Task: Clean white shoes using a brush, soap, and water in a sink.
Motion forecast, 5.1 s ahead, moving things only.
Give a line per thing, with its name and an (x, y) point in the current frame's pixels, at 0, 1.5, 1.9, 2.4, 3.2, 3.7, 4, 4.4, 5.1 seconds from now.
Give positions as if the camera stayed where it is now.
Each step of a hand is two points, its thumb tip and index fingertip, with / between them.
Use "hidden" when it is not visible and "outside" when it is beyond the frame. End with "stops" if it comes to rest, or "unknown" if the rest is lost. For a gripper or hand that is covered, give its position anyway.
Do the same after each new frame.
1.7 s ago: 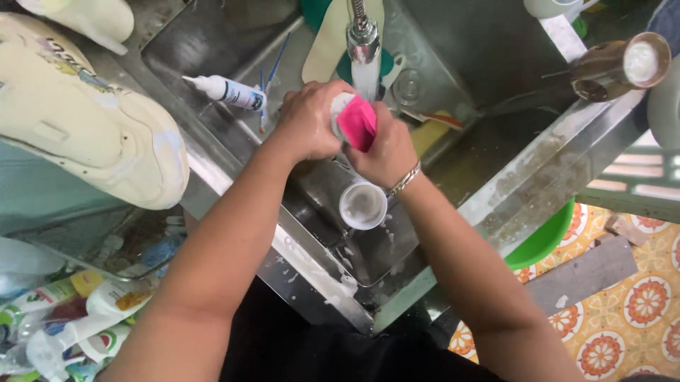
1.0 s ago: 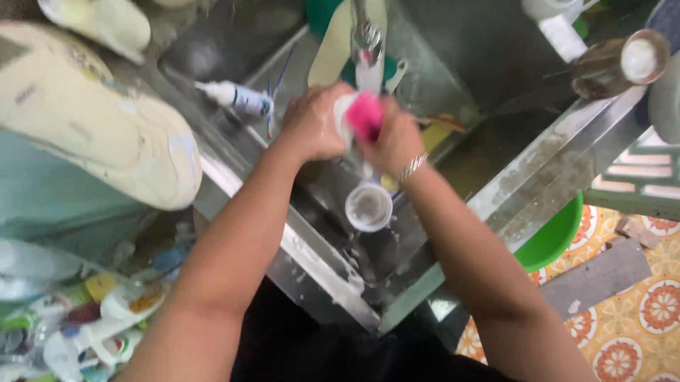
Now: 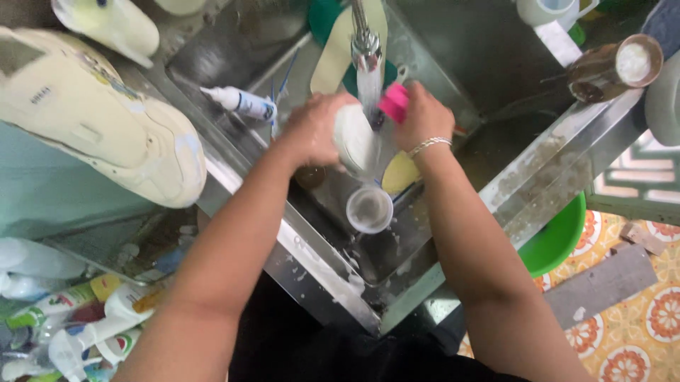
white sneaker with black lining: (355, 138) (379, 82) (393, 81) (412, 87) (421, 96) (411, 104) (398, 137) (375, 155) (368, 168)
pink scrub brush: (394, 103) hidden (400, 141) stops
left hand: (346, 169)/(355, 105) (358, 101)/(348, 76) (336, 71)/(367, 80) (367, 83)/(373, 88) outside (338, 138)/(326, 95) (360, 232)/(332, 158) (336, 251)/(293, 187) (335, 252)/(290, 193)
right hand: (398, 113)/(407, 95) (377, 88)/(364, 92) (386, 83)/(400, 83) (378, 110)/(466, 82) (486, 96)/(442, 70) (486, 97)/(430, 66) (441, 151)/(392, 117) (382, 224)/(374, 145) (398, 202)/(370, 142)

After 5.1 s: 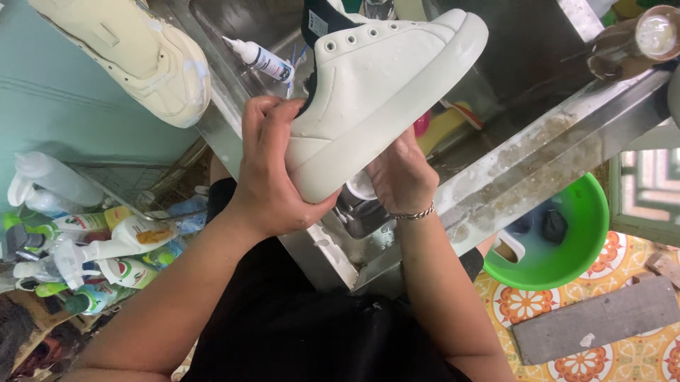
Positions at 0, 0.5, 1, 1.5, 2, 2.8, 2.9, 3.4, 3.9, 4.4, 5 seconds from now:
white sneaker with black lining: (377, 98) (322, 106) (316, 99) (323, 111) (306, 88) (318, 180) (313, 183) (295, 176) (300, 220) (303, 213) (303, 210)
orange-handled white brush: (463, 112) (456, 110) (448, 107) (438, 104) (279, 186) (662, 48) (651, 48) (674, 44) (490, 158) (355, 213) (372, 183)
left hand: (336, 183)/(303, 104) (309, 181)/(265, 126) (306, 178)/(263, 125) (313, 184)/(275, 130) (324, 178)/(283, 123) (284, 264)/(292, 229) (280, 274)/(283, 228) (275, 218)/(296, 198) (336, 225)/(361, 195) (313, 230)/(336, 199) (329, 224)/(352, 198)
right hand: (402, 146)/(385, 95) (424, 107)/(446, 79) (449, 128)/(455, 117) (447, 132)/(459, 101) (318, 259)/(350, 135) outside (674, 54)/(675, 59) outside/(679, 79) (504, 182)/(499, 162) (361, 219)/(364, 201) (362, 190)/(361, 177)

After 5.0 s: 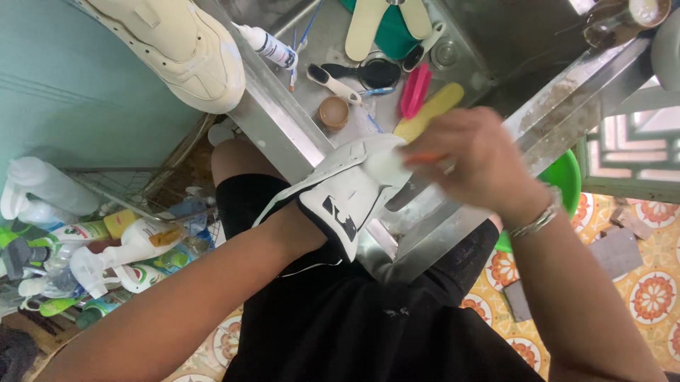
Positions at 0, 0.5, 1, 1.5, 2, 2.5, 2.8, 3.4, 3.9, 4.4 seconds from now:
orange-handled white brush: (408, 161) (415, 129) (376, 173) (398, 150) (414, 165) (402, 182) (409, 189) (423, 179) (439, 168) (382, 215)
left hand: (372, 203)/(392, 176) (349, 183)/(370, 159) (376, 193)/(402, 165) (370, 215)/(401, 157) (382, 198)/(401, 173) (378, 198)/(393, 182) (327, 188)/(338, 179) (332, 202)/(340, 195) (353, 225)/(358, 215) (335, 240)/(350, 224)
right hand: (402, 167)/(400, 155) (407, 151)/(412, 139) (384, 172)/(390, 166) (387, 164)/(394, 157) (407, 179)/(416, 167) (391, 186)/(404, 176) (400, 190)/(413, 182) (412, 183)/(419, 177) (420, 180)/(427, 170) (378, 221)/(387, 206)

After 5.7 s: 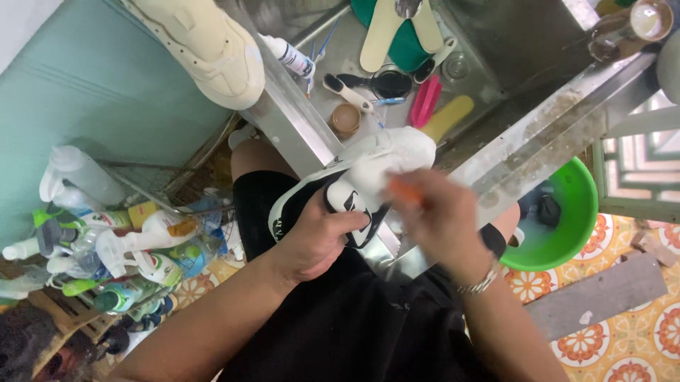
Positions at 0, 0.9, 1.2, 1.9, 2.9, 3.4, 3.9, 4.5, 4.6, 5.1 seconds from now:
white sneaker with black lining: (356, 180) (364, 185) (367, 181) (367, 181) (368, 178) (367, 180) (370, 185) (373, 171) (373, 175) (377, 177)
orange-handled white brush: (391, 185) (388, 199) (397, 199) (349, 238) (371, 226) (408, 179) (413, 201) (400, 210) (442, 184) (398, 202)
left hand: (364, 218)/(373, 183) (367, 223)/(376, 182) (356, 230)/(369, 181) (328, 165)/(372, 166) (324, 166)/(371, 165) (329, 171)/(368, 168) (327, 174)/(369, 172) (380, 217)/(382, 177) (375, 224)/(383, 178) (354, 192)/(371, 165)
right hand: (386, 196)/(390, 179) (383, 208)/(387, 196) (391, 206)/(398, 197) (357, 249)/(356, 238) (368, 238)/(377, 220) (401, 180)/(407, 178) (405, 203)/(412, 203) (394, 217)/(402, 202) (432, 185)/(440, 177) (389, 211)/(405, 202)

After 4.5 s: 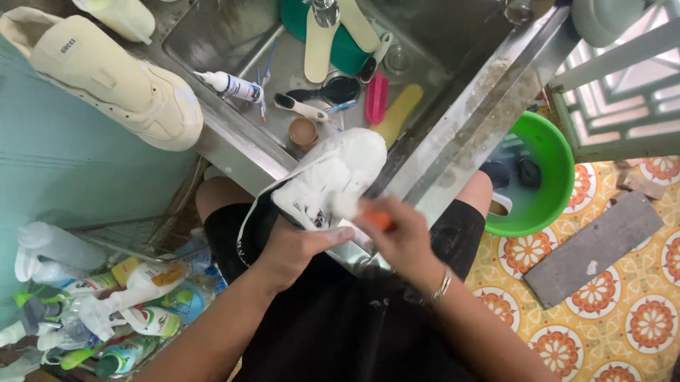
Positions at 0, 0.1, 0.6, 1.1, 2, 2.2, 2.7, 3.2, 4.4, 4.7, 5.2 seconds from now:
white sneaker with black lining: (324, 183) (325, 186) (327, 187) (321, 195) (319, 192) (315, 195) (318, 190) (322, 195) stops
orange-handled white brush: (361, 213) (398, 179) (352, 207) (357, 176) (393, 138) (364, 166) (348, 181) (369, 179) (341, 218) (339, 224) (376, 189)
left hand: (339, 225)/(336, 186) (336, 233)/(336, 186) (307, 207)/(321, 176) (283, 175)/(314, 152) (306, 220)/(316, 161) (303, 221)/(316, 162) (319, 222)/(324, 178) (331, 246)/(342, 177) (326, 245)/(335, 194) (325, 242)/(331, 184) (333, 236)/(338, 183)
right hand: (357, 222)/(362, 205) (388, 182)/(395, 173) (345, 218)/(358, 206) (346, 185)/(356, 177) (381, 138)/(397, 135) (363, 171)/(368, 171) (351, 186)/(349, 178) (358, 185)/(366, 173) (337, 227)/(344, 212) (333, 235)/(340, 217) (367, 195)/(377, 183)

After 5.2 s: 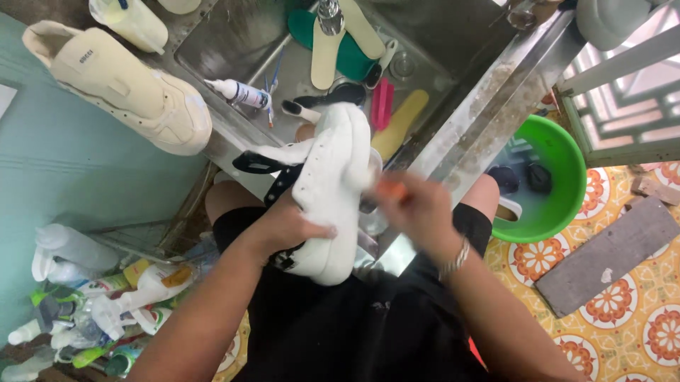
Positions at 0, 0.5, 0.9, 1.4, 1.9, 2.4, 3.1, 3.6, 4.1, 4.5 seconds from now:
white sneaker with black lining: (327, 191) (346, 184) (352, 184) (296, 168) (303, 169) (332, 171) (329, 176) (331, 176) stops
orange-handled white brush: (378, 185) (357, 219) (352, 233) (357, 164) (389, 150) (374, 209) (389, 171) (374, 206) (362, 224) (367, 217)
left hand: (336, 231)/(340, 179) (320, 152)/(358, 153) (321, 152)/(359, 150) (262, 162)/(288, 154) (337, 246)/(313, 211) (340, 252)/(331, 210) (329, 260)/(325, 221) (321, 261)/(307, 212) (324, 264)/(309, 218) (322, 262)/(295, 205)
right hand: (369, 190)/(378, 179) (355, 225)/(359, 206) (358, 235)/(358, 219) (369, 160)/(369, 155) (382, 159)/(385, 147) (375, 209)/(375, 196) (382, 185)/(381, 178) (376, 207)/(377, 203) (368, 215)/(369, 212) (374, 215)/(374, 213)

